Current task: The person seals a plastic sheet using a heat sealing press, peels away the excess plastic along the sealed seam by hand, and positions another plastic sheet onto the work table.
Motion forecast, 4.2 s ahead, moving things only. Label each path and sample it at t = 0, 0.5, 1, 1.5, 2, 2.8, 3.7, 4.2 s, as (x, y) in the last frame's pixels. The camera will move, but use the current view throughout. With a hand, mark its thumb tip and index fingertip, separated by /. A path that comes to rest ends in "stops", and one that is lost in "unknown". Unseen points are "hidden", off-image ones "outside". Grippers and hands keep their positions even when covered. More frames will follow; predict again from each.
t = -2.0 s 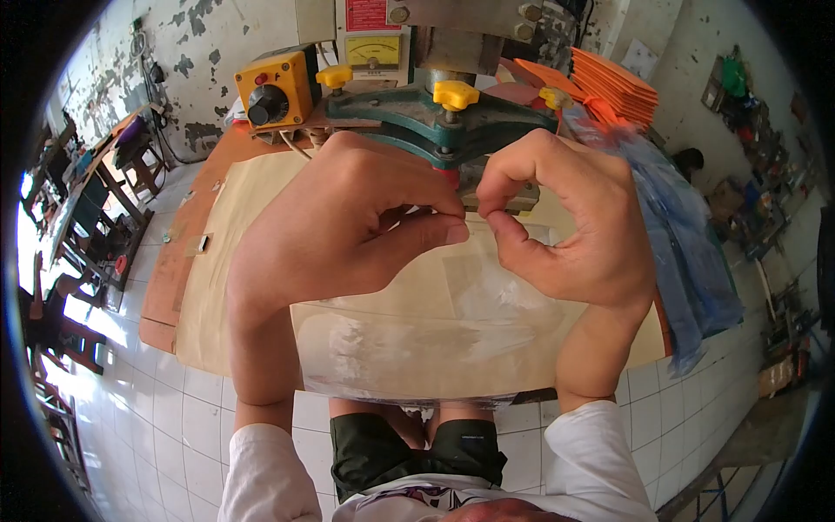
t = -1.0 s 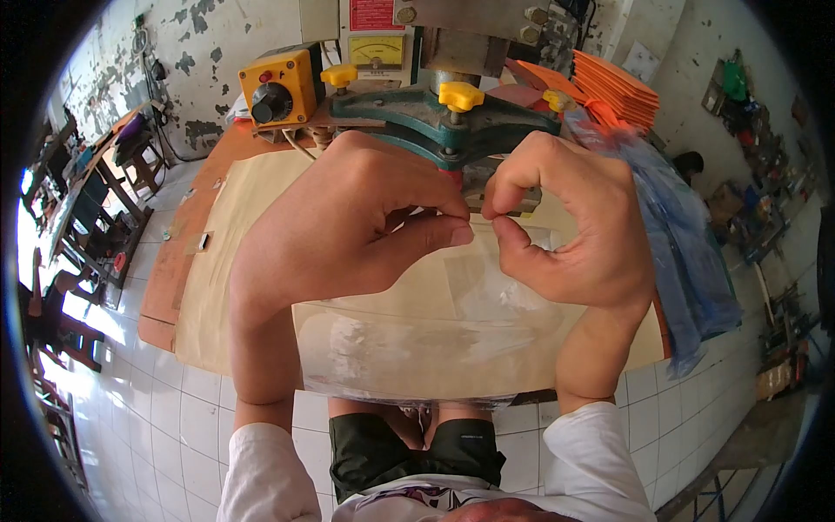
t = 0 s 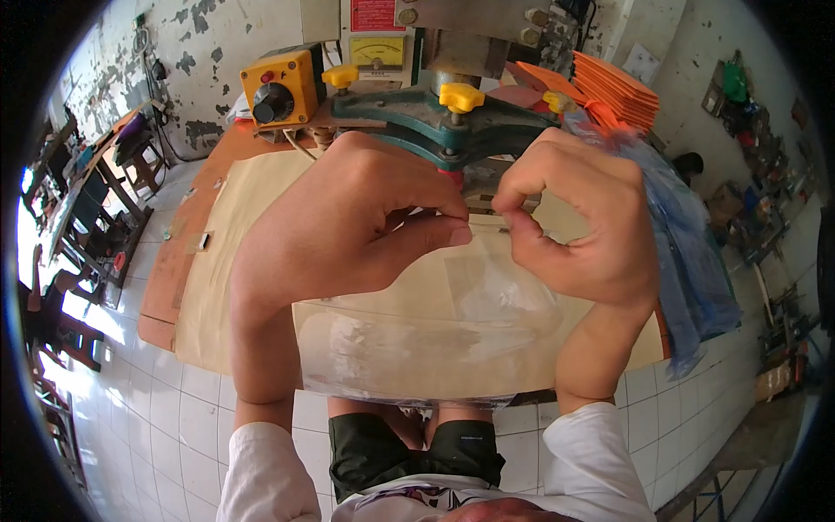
clear plastic sheet: (437, 311) (439, 313) (437, 311) (437, 309) (448, 302) (468, 292) (471, 281) (477, 278)
left hand: (454, 237)/(447, 229) (455, 237)/(452, 230) (451, 237)/(452, 228) (440, 232)/(434, 221) (451, 210)/(439, 196) (423, 181)/(433, 172) (390, 164)/(388, 158) (391, 158)/(399, 151)
right hand: (524, 215)/(519, 202) (506, 224)/(508, 214) (502, 221)/(508, 214) (555, 201)/(561, 192) (480, 217)/(474, 174) (501, 200)/(504, 181) (521, 185)/(511, 164) (521, 188)/(513, 165)

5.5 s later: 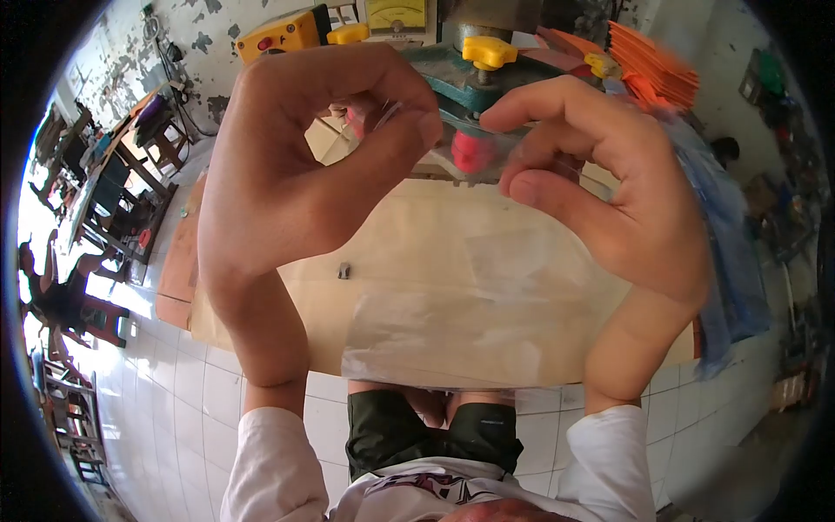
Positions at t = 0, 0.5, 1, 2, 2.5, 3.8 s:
clear plastic sheet: (463, 268) (484, 275) (489, 275) (496, 282) (499, 283) (491, 278)
left hand: (407, 133)/(412, 128) (364, 182)/(416, 126) (457, 210)/(437, 115) (472, 188)/(459, 121) (456, 179)/(447, 125) (397, 142)/(397, 116)
right hand: (522, 186)/(497, 118) (533, 186)/(505, 137) (544, 176)/(512, 125) (539, 172)/(509, 129) (542, 178)/(510, 138) (549, 162)/(541, 131)

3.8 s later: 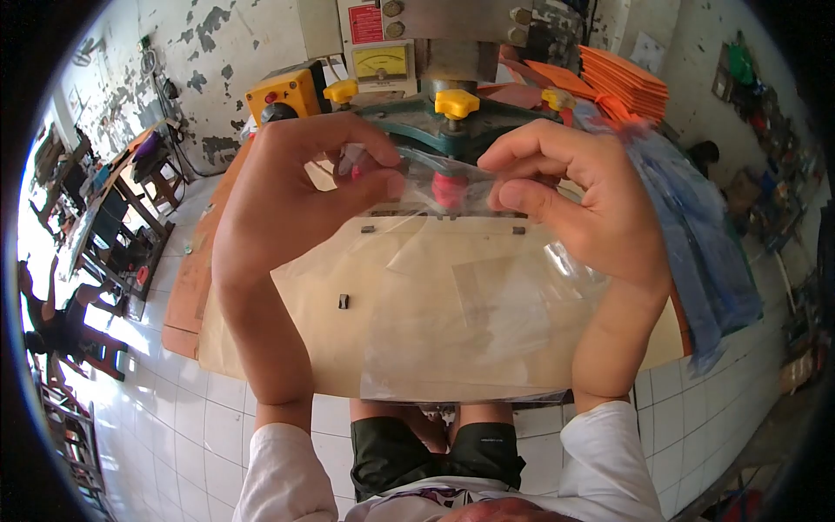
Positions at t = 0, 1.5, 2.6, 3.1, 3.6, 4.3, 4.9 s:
clear plastic sheet: (463, 284) (462, 293) (451, 281) (458, 286) (458, 286) (461, 326) (456, 354)
left hand: (385, 185)/(384, 164) (416, 194)/(410, 188) (443, 223)/(437, 199) (446, 221)/(428, 205) (415, 176)/(409, 168) (313, 193)/(313, 198) (267, 234)/(263, 239)
right hand: (499, 190)/(491, 168) (482, 204)/(478, 186) (427, 174)/(462, 192) (444, 190)/(469, 203) (516, 187)/(517, 196) (637, 246)/(637, 253) (667, 212)/(669, 221)

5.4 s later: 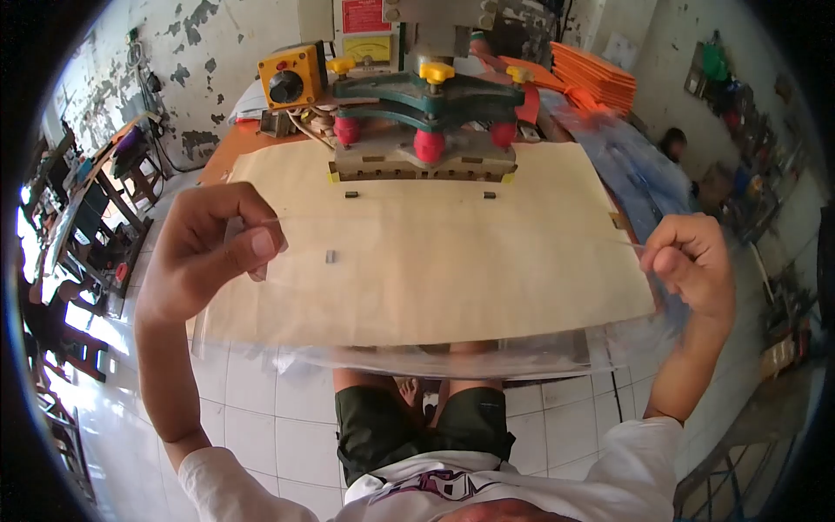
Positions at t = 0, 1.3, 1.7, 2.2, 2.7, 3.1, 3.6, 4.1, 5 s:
clear plastic sheet: (450, 298) (438, 298) (465, 300) (456, 304) (442, 305) (447, 311) (436, 310) (433, 317) (428, 316)
left hand: (270, 236)/(265, 242) (306, 242)/(302, 254) (293, 229)/(287, 245) (293, 233)/(289, 248) (327, 292)/(334, 282) (323, 294)/(342, 280) (337, 292)/(346, 256) (332, 315)/(344, 301) (339, 339)/(347, 308)
right hand: (663, 259)/(655, 265) (585, 258)/(571, 258) (601, 277)/(577, 242) (606, 265)/(586, 241) (630, 236)/(614, 225) (628, 233)/(614, 223) (547, 255)/(538, 248) (545, 283)/(533, 277) (550, 344)/(530, 286)

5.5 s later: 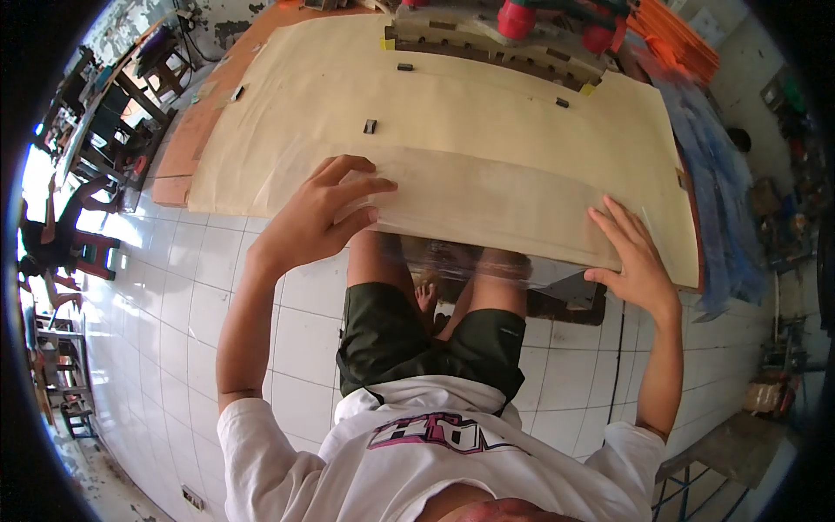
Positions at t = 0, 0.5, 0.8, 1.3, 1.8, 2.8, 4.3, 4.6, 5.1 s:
clear plastic sheet: (480, 211) (477, 209) (477, 209) (478, 207) (496, 217) (557, 398) (587, 294) (585, 300) (567, 296)
left hand: (369, 218)/(391, 189) (377, 192)/(393, 175) (369, 192)/(390, 173) (385, 208)/(396, 176) (442, 182)/(449, 144) (605, 332)/(669, 305) (501, 139)/(477, 162) (507, 169)/(478, 183) (462, 159)/(454, 165)
right hand: (594, 276)/(594, 210) (587, 281)/(589, 213) (582, 265)/(590, 206) (576, 218)/(580, 173) (619, 223)/(622, 220) (633, 420)/(630, 431) (699, 229)/(680, 273) (700, 228)/(680, 274) (679, 221)/(657, 264)

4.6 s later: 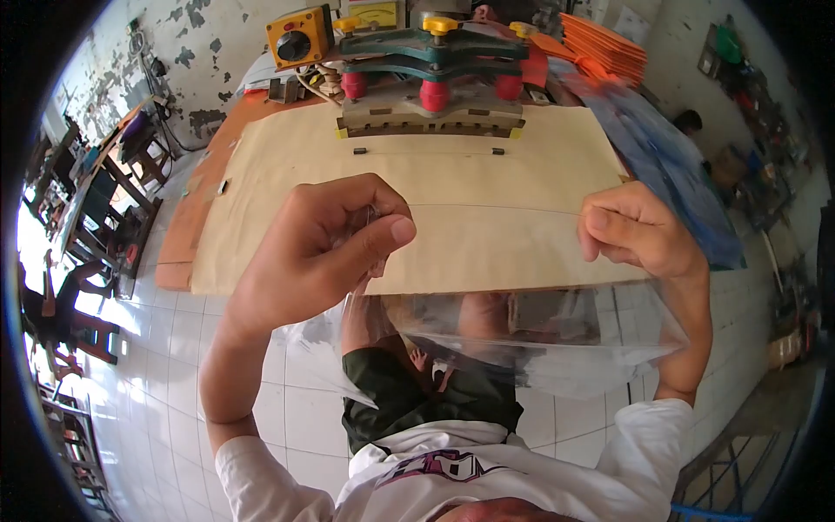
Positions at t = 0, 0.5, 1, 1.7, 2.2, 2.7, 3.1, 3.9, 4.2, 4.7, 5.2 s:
clear plastic sheet: (496, 300) (482, 301) (416, 261) (424, 229) (432, 212) (438, 225) (425, 228) (448, 225) (447, 227) (440, 233) (411, 243)
left hand: (408, 223)/(397, 237) (383, 223)/(382, 228) (249, 178)/(260, 199) (227, 166)/(235, 187) (223, 142)/(234, 162) (299, 158)/(297, 163) (322, 179)/(322, 158) (481, 269)/(477, 236) (481, 271)/(478, 236) (477, 271)/(474, 234) (462, 281)/(467, 227)
right hand: (588, 216)/(593, 261) (566, 218)/(569, 260) (538, 230)/(540, 236) (568, 191)/(570, 195) (582, 145)/(583, 148) (591, 143)/(594, 154) (540, 179)/(547, 189) (654, 197)/(635, 182) (665, 199)/(653, 178) (532, 201)/(526, 180) (519, 240)/(520, 234)

